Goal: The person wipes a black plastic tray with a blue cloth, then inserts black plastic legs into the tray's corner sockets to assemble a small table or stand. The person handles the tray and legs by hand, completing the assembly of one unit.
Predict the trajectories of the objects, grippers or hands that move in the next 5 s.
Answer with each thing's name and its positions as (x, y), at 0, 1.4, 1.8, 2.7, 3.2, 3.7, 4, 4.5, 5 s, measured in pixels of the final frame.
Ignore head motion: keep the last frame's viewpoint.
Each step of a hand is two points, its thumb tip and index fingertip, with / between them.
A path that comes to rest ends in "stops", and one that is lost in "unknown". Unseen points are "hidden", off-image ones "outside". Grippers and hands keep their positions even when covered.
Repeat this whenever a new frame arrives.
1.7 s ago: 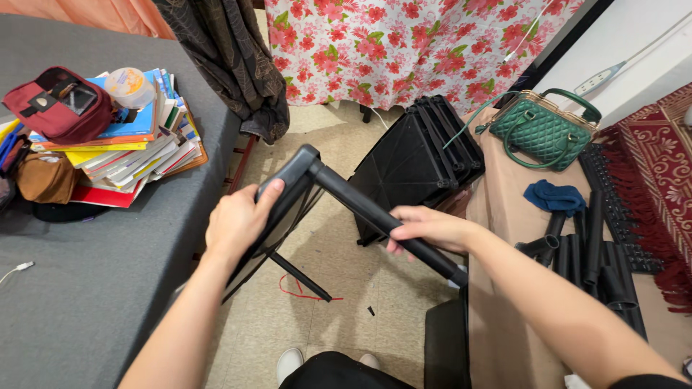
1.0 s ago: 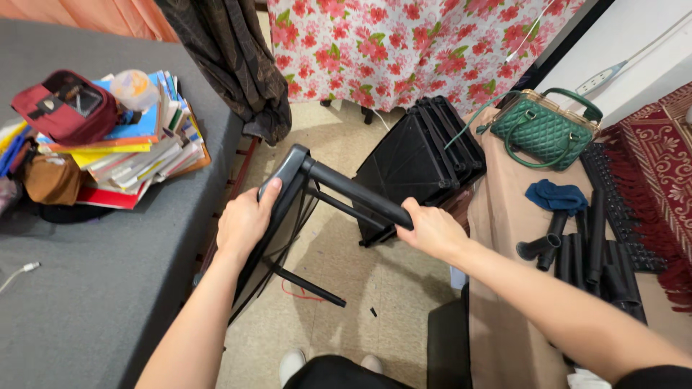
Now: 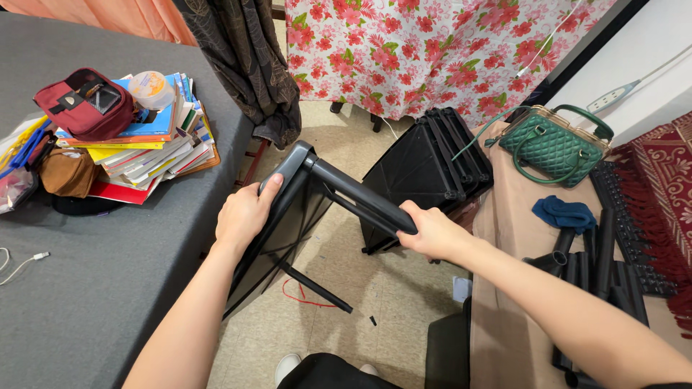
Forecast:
black plastic tray: (279, 234) (278, 245) (271, 244) (278, 239) (270, 282) (290, 270) (279, 266) (269, 264) (265, 266)
black plastic leg tube: (384, 206) (385, 220) (387, 244) (391, 224) (390, 245) (386, 216) (382, 203) (368, 235) (369, 218)
left hand: (279, 177)/(266, 197) (284, 192)/(269, 210) (290, 197)/(272, 209) (285, 185)/(271, 201) (293, 186)/(282, 201) (307, 175)/(289, 199) (299, 165)/(282, 191) (282, 173)/(262, 196) (282, 174)/(262, 200)
right hand: (400, 236)/(404, 220) (365, 226)/(371, 216) (360, 230)/(363, 229) (357, 214)/(360, 210) (360, 235)/(364, 247) (353, 222)/(373, 217) (348, 215)/(368, 195) (360, 253)/(366, 255) (371, 233)/(377, 216)

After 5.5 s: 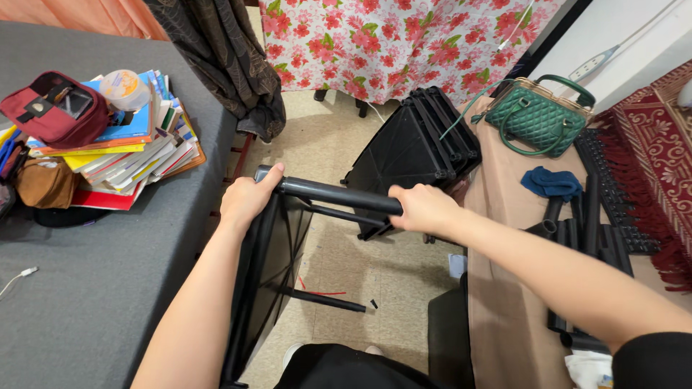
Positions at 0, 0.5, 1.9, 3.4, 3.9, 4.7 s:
black plastic tray: (265, 270) (277, 255) (299, 266) (318, 234) (363, 248) (405, 257)
black plastic leg tube: (370, 202) (387, 210) (415, 202) (495, 204) (577, 246) (567, 261)
left hand: (280, 168)/(258, 194) (298, 161)/(271, 187) (322, 164)/(293, 188) (373, 173)/(343, 187) (419, 190)/(386, 190) (461, 195)/(419, 206)
right hand: (393, 221)/(396, 207) (411, 212)/(409, 234) (401, 213)/(412, 196) (487, 192)/(483, 192) (564, 235)/(589, 230) (588, 231)/(613, 225)

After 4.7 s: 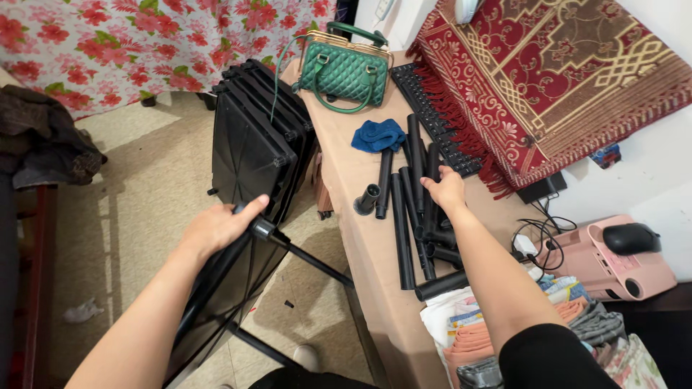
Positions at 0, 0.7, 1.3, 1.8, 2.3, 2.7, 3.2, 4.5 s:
black plastic tray: (225, 294) (126, 296) (45, 326) outside (40, 339) (48, 327) (45, 312) (30, 314)
black plastic leg tube: (322, 267) (322, 267) (322, 267) (322, 267) (322, 267) (271, 211) (257, 236) (249, 286)
left hand: (263, 201)/(237, 222) (132, 256)/(132, 258) outside outside (89, 263)/(103, 254) (55, 240)/(62, 242) (17, 254)/(45, 250) outside/(2, 260)
right hand: (424, 179)/(443, 166) (235, 261)/(201, 215) (113, 315)/(87, 281) (165, 247)/(142, 195) (138, 258)/(110, 227) (106, 215)/(131, 189) (120, 258)/(147, 279) (19, 333)/(6, 332)

